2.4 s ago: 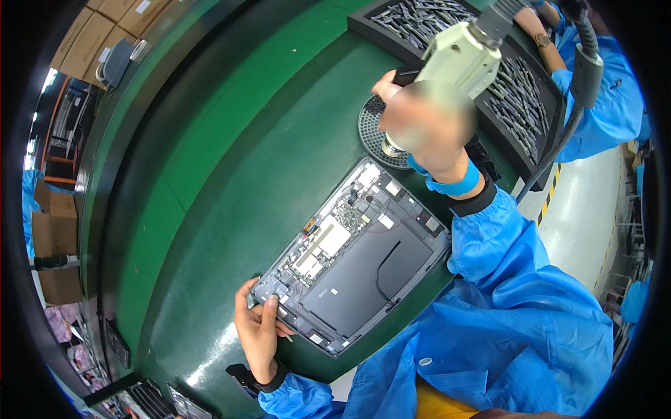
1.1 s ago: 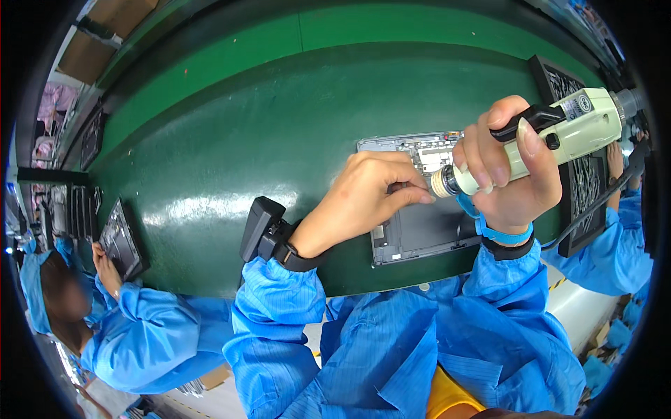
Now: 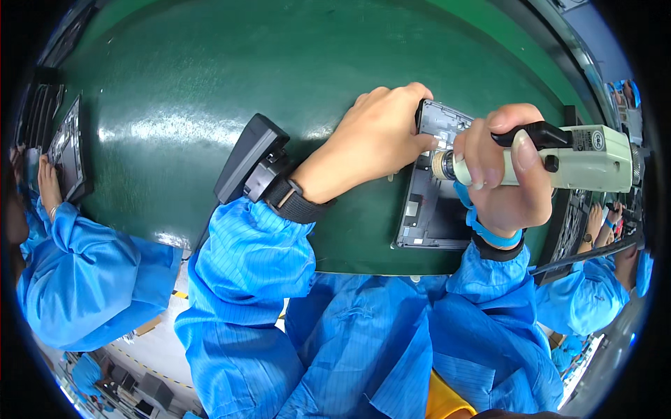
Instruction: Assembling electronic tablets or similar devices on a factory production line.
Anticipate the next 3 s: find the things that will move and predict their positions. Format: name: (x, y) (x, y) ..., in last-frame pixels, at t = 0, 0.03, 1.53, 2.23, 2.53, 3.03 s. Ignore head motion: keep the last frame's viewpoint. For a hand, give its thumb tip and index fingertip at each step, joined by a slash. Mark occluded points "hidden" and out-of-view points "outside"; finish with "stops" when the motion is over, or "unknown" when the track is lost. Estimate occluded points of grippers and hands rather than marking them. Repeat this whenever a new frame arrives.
pale green electric screwdriver: (545, 159) (543, 159) (624, 241) hidden hidden hidden
open gray tablet chassis: (446, 178) (444, 178) (471, 185) (463, 177) (480, 184) (463, 162)
left hand: (428, 138)/(426, 100) (427, 138)/(426, 100) (405, 132)/(398, 99) (393, 167)/(361, 158) (384, 159)/(351, 147) (384, 146)/(361, 120)
right hand: (520, 141)/(491, 118) (518, 141)/(490, 118) (579, 206)/(576, 201) (519, 231)/(523, 225) (503, 221)/(509, 210) (493, 209)/(498, 199)

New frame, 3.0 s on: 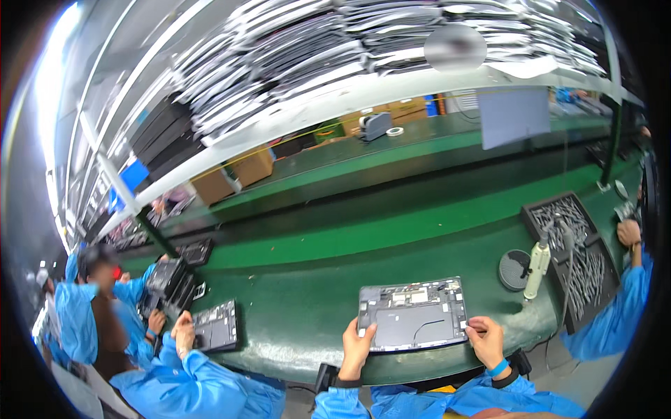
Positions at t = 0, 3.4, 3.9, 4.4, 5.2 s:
pale green electric screwdriver: (538, 266) (538, 266) (538, 266) (538, 266) (520, 261)
open gray tablet chassis: (412, 314) (343, 216) stops
left hand: (373, 325)/(361, 316) (357, 266)/(358, 267) (353, 271)/(354, 271) (334, 260)/(336, 262) (464, 318)/(473, 320)

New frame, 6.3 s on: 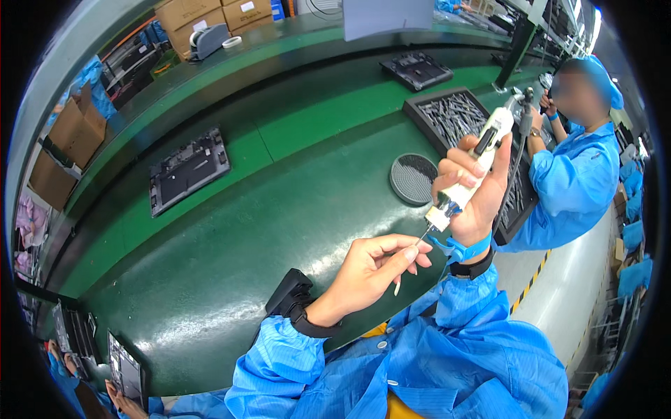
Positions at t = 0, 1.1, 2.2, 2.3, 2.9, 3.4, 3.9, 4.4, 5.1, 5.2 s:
pale green electric screwdriver: (474, 166) (429, 211) (443, 207) (446, 203) (442, 188) (442, 188) (442, 188) (447, 190) (431, 179) (431, 179)
left hand: (414, 252)/(427, 249) (328, 183)/(331, 186) (343, 181)/(344, 183) (344, 179)/(345, 181) (343, 171)/(344, 173) (342, 174)/(343, 174) (345, 171)/(347, 172) (349, 168)/(350, 170) (356, 118)/(356, 123) (358, 109)/(354, 116)
right hand: (507, 143)/(478, 144) (465, 191)/(446, 186) (471, 170)/(458, 177) (473, 169)/(461, 176) (468, 99)/(458, 106) outside outside (464, 150)/(457, 148) (428, 242)/(428, 244) (427, 244)/(428, 246)

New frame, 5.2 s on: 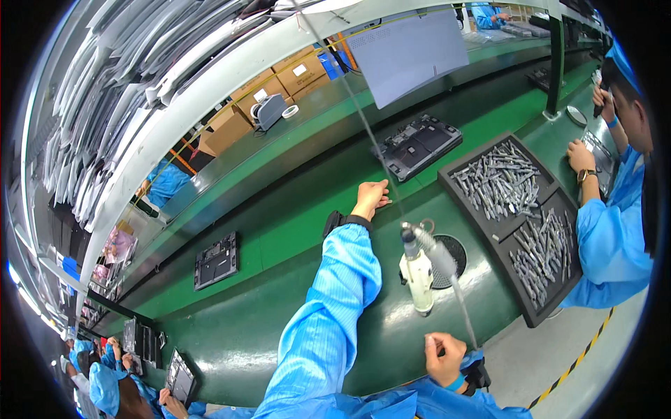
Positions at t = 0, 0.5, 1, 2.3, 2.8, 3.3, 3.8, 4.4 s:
open gray tablet chassis: (416, 146) (399, 145) (365, 161) (364, 360) (367, 355) stops
small black speaker module: hidden hidden hidden (374, 363) (333, 354) (319, 359) (323, 367) (319, 366)
left hand: (388, 180)/(387, 185) (401, 157)/(392, 160) (358, 172)/(351, 174) (322, 360)/(313, 366) (335, 363)/(325, 346) (336, 365)/(317, 345) (329, 382)/(308, 350) (334, 374)/(319, 356)
right hand: (429, 337)/(431, 339) (429, 334)/(428, 334) (437, 326)/(436, 327) (380, 368)/(378, 354) (343, 354)/(343, 345) (331, 350)/(328, 342) (330, 360)/(331, 358) (327, 362)/(328, 360)

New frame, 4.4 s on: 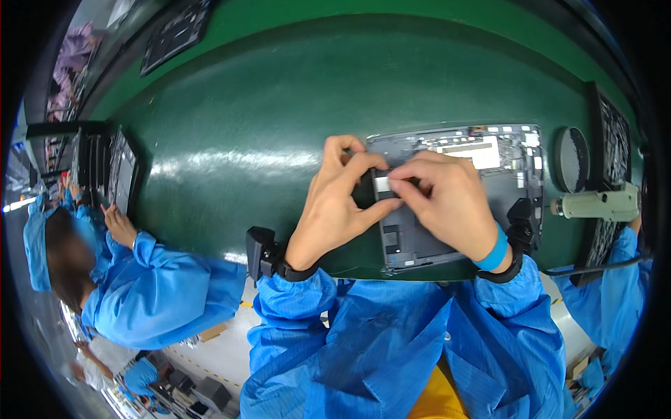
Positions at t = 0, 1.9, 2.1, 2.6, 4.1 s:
pale green electric screwdriver: (598, 203) (598, 203) (598, 203) (598, 203) (619, 154)
open gray tablet chassis: (455, 197) (455, 197) (455, 197) (455, 197) (452, 160)
small black speaker module: (383, 185) (372, 166) stops
left hand: (390, 203)/(382, 166) (516, 270)/(529, 261) (485, 291)/(504, 283) (363, 178)/(350, 140) (357, 150)/(349, 102)
right hand: (401, 182)/(402, 178) (611, 166)/(603, 156) unknown

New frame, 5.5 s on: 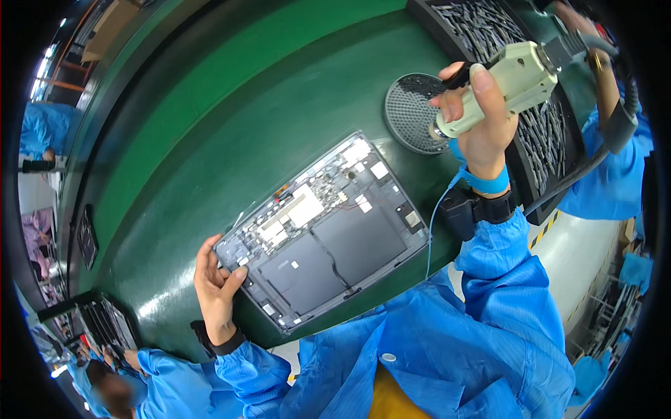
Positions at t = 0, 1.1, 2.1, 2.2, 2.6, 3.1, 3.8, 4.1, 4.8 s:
pale green electric screwdriver: (498, 92) (156, 293) (160, 288) (162, 278) (254, 150) (494, 77) (471, 81) (424, 145) (158, 310)
open gray tablet chassis: (321, 230) (305, 239) (303, 238) (302, 233) (293, 233) (296, 223) (293, 225) (291, 230) (287, 226)
left hand: (246, 268)/(219, 234) (257, 251)/(222, 215) (253, 246)/(221, 213) (254, 247)/(223, 212) (229, 239)/(212, 215) (220, 240)/(209, 217) (216, 245)/(202, 220) (233, 246)/(213, 211) (229, 229)/(211, 205)
right hand: (480, 67)/(448, 68) (147, 251)/(157, 233) (155, 248)/(166, 234) (154, 245)/(161, 222) outside/(303, 19) (474, 49)/(457, 54) (457, 51)/(441, 52) (586, 55)/(451, 4) (139, 283)/(151, 261)

